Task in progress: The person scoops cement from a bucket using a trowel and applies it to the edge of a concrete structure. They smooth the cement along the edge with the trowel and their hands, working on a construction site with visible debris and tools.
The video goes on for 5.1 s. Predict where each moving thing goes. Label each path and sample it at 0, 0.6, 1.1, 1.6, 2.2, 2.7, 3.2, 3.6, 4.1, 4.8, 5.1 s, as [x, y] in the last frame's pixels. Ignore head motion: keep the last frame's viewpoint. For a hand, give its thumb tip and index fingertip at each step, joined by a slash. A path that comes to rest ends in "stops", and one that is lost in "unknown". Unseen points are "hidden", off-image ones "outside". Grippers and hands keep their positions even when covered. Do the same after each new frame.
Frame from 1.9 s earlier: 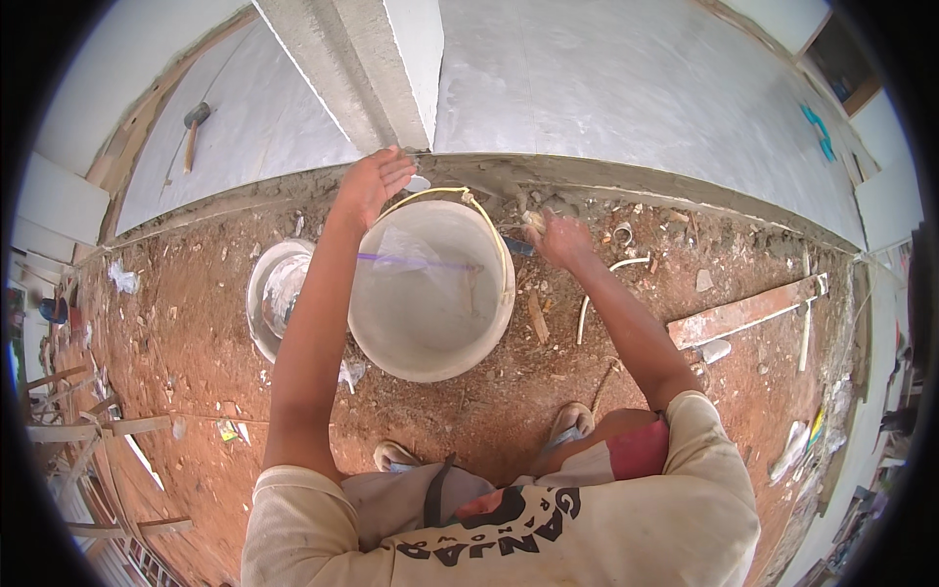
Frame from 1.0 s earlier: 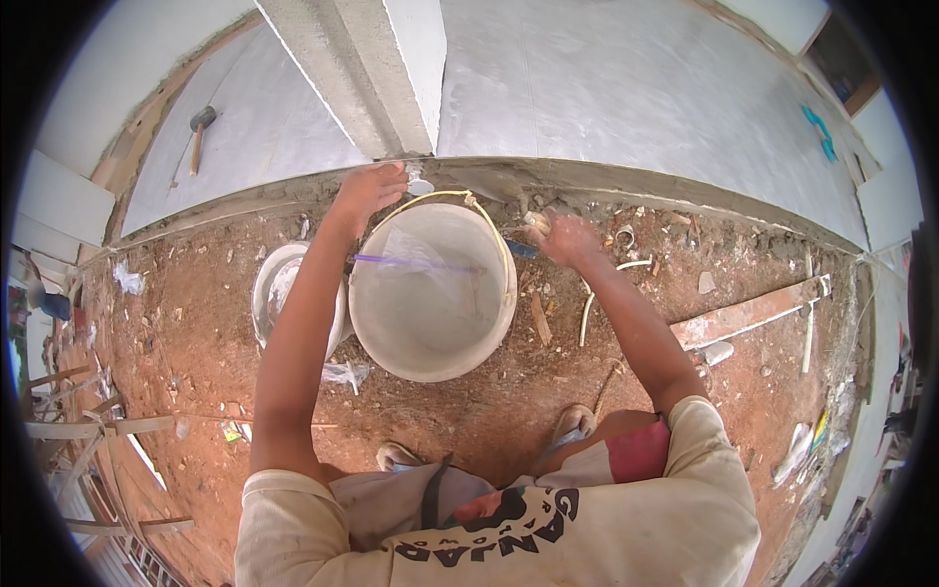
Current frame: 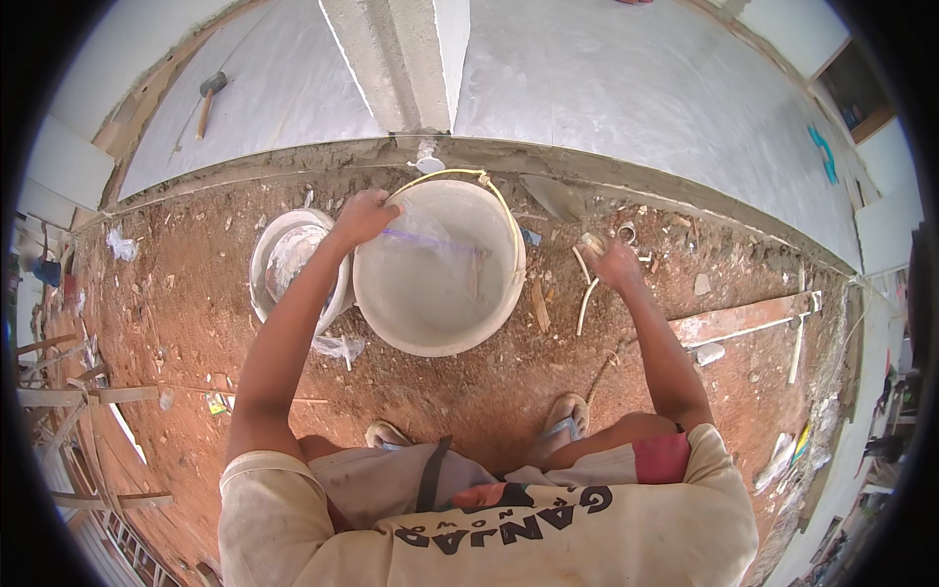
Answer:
steel trowel with wooden handle: [560, 204] [552, 207] [543, 209] [536, 207] [528, 202] [534, 204] [529, 219] [522, 221] [375, 203] [321, 183] [333, 164]
large white bucket with yellow handle: [437, 267] [455, 305] [401, 339] [251, 343] [206, 519] outside [281, 583] stops
white bucket with stained tub nested inside: [298, 267] [298, 267] [298, 267] [298, 267] [298, 267] [298, 267] [298, 267] [250, 301] [222, 391] [226, 444] [229, 444]
crumpled clear plastic bag: [339, 348] [339, 348] [339, 348] [339, 348] [339, 348] [339, 348] [339, 348] [339, 348] [275, 324] [269, 347] [269, 347]
left hand: [400, 209]/[388, 207] [404, 255]/[406, 247] [321, 300]/[326, 277] [168, 371]/[174, 356] [213, 563]/[213, 556] outside [280, 341]/[290, 341] [288, 322]/[285, 313] [245, 432]/[239, 423] [248, 484]/[246, 481] [241, 488]/[245, 484]
right hand: [580, 247]/[604, 233] [571, 250]/[589, 240] [564, 251]/[581, 248] [562, 246]/[577, 245] [559, 236]/[573, 246] [563, 240]/[577, 253] [556, 259]/[565, 262] [550, 267]/[566, 263] [414, 220]/[430, 202] [347, 199]/[369, 190] [359, 180]/[380, 172]

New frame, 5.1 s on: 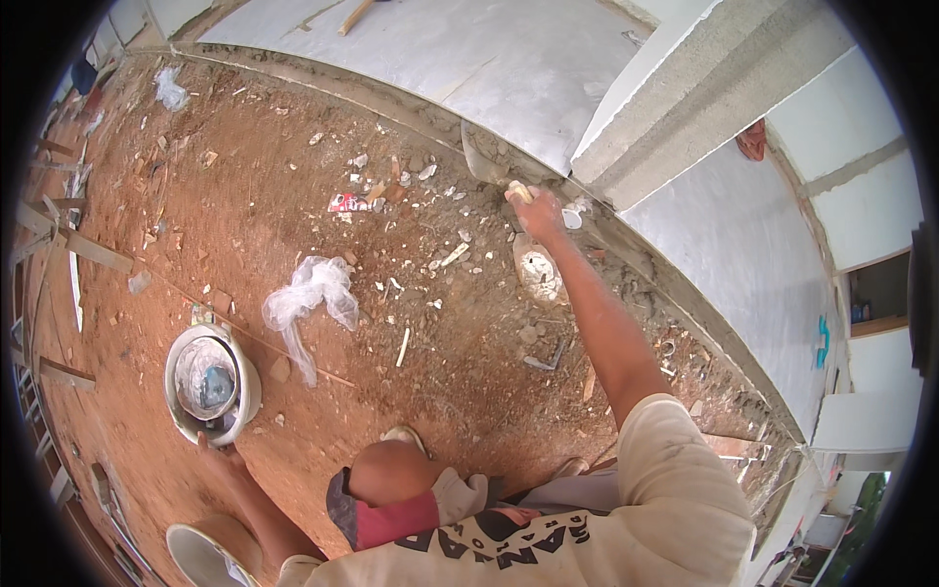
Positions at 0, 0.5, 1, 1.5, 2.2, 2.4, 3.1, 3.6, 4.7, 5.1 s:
steel trowel with wooden handle: [487, 160] [534, 222] [568, 402] [641, 302] [649, 281] [645, 279] [643, 285] [640, 287] [650, 298] [657, 290]
white bucket with stained tub nested inside: [211, 384] [214, 390] [270, 409] stops
left hand: [198, 432]/[200, 425] [194, 421]/[192, 451] [326, 381]/[296, 372] [394, 396]/[378, 375] [431, 422]/[418, 397] stops
right hand: [509, 193]/[523, 196] [574, 264]/[585, 252] [636, 401]/[628, 392] [669, 339]/[680, 323] [654, 321]/[667, 314] [652, 317]/[666, 310] [649, 328]/[662, 322] [639, 328]/[652, 321] [654, 335]/[668, 328] [667, 319]/[678, 317]

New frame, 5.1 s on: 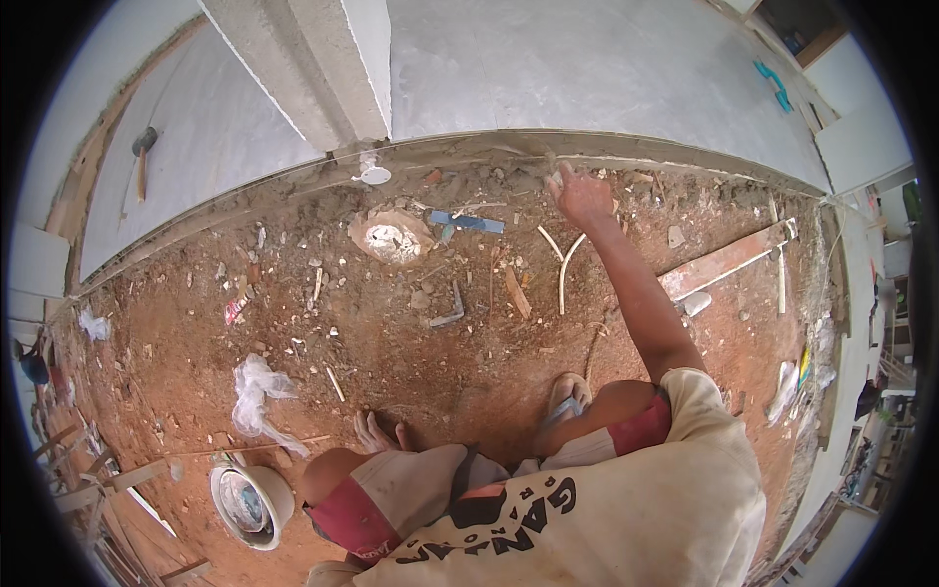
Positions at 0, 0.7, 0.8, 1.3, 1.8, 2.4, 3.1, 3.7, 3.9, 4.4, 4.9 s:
steel trowel with wooden handle: [519, 161] [477, 157] [473, 155] [520, 160] [496, 159] [565, 134] [513, 187] [526, 181] [538, 181] [531, 190] [453, 182]
right hand: [551, 181]/[567, 168] [513, 196]/[528, 176] [502, 191]/[517, 173] [550, 181]/[566, 167] [534, 195]/[547, 175] [586, 184]/[605, 172] [541, 230]/[557, 210] [549, 225]/[562, 211] [561, 227]/[576, 215] [552, 237]/[568, 223] [488, 227]/[501, 206]

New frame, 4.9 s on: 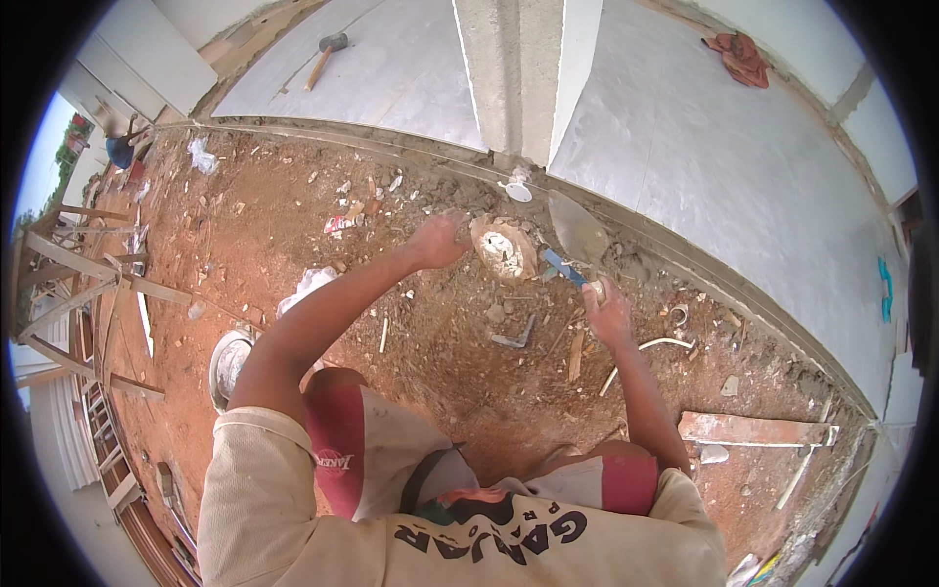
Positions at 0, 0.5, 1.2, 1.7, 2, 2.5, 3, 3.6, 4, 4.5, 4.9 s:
steel trowel with wooden handle: [578, 235] [520, 213] hidden hidden hidden hidden hidden hidden hidden hidden hidden
left hand: [470, 242]/[462, 218] [486, 207]/[481, 208] [500, 179]/[475, 173] [526, 184]/[501, 172] [528, 201]/[504, 187] [497, 165]/[473, 156] [499, 183]/[475, 179] [495, 161]/[472, 160] [495, 178]/[467, 176] [465, 152]/[442, 151] [501, 176]/[475, 168]
right hand: [585, 288]/[605, 277] [544, 260]/[562, 239] [529, 243]/[548, 218] [536, 235]/[554, 219] [544, 253]/[566, 232] [514, 218]/[532, 203] [524, 249]/[536, 225] [507, 230]/[527, 218] [516, 255]/[534, 246] [474, 218]/[493, 210] [499, 242]/[520, 228]

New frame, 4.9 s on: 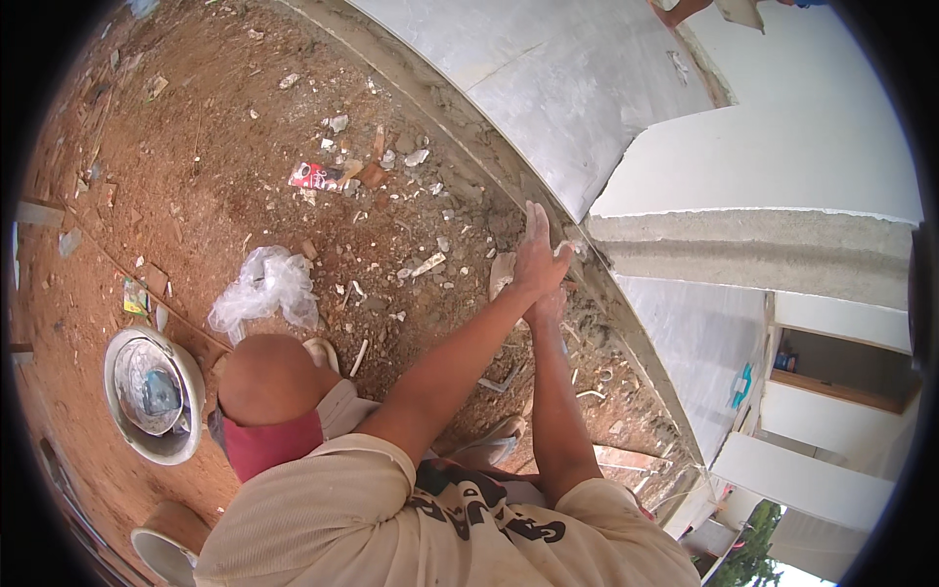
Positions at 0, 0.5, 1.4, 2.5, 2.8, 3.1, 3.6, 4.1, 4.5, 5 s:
steel trowel with wooden handle: hidden hidden hidden hidden hidden [506, 182] [453, 112] hidden hidden hidden
left hand: [567, 242]/[534, 204] [515, 174]/[470, 152] [554, 216]/[518, 177] [535, 178]/[497, 140] [555, 214]/[520, 169] [550, 226]/[513, 183] [491, 133]/[450, 108] [530, 186]/[490, 144] [493, 149]/[447, 123] [469, 107]/[435, 89]
right hand: [513, 284]/[533, 274] [483, 250]/[498, 241] [502, 263]/[521, 252] [484, 227]/[498, 217] [504, 245]/[518, 237] [501, 251]/[515, 244] [449, 199]/[460, 196] [473, 228]/[489, 217] [453, 219]/[469, 207] [439, 174]/[451, 173]

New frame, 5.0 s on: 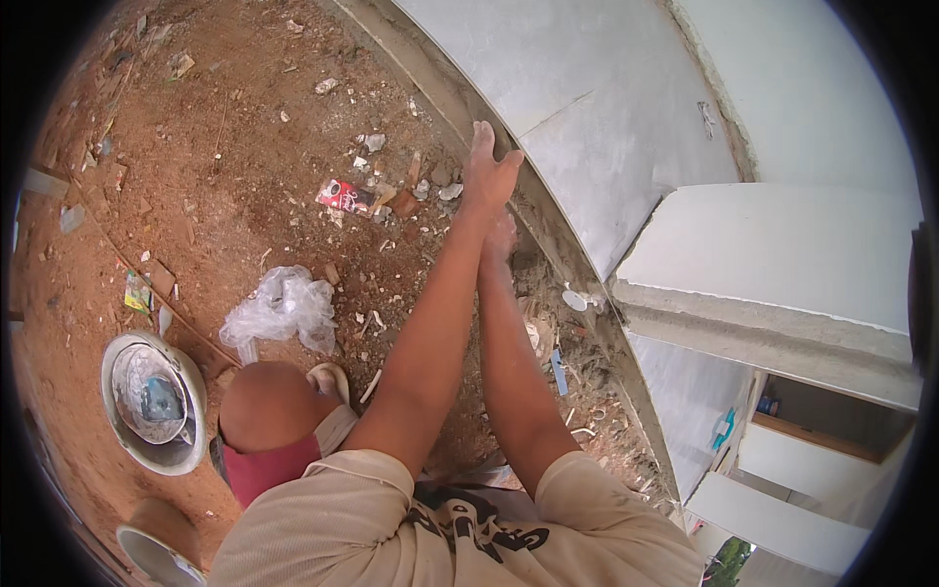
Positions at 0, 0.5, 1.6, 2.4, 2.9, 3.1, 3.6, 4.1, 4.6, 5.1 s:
steel trowel with wooden handle: hidden [513, 174] [472, 116] [497, 208] [384, 63] [379, 31] [401, 40] [364, 45] outside [383, 24]
left hand: [517, 152]/[482, 123] [545, 220]/[517, 177] [507, 141]/[470, 103] [462, 130]/[444, 121] [176, 129]/[152, 141] [151, 168]/[128, 182] stops
right hand: [471, 210]/[483, 210] [492, 255]/[501, 253] [454, 178]/[462, 177] [481, 260]/[498, 252] [367, 113]/[400, 105] [357, 73]/[389, 69] [378, 75]/[407, 83] [339, 92]/[367, 91] [320, 18]/[345, 21] [346, 65]/[368, 76]

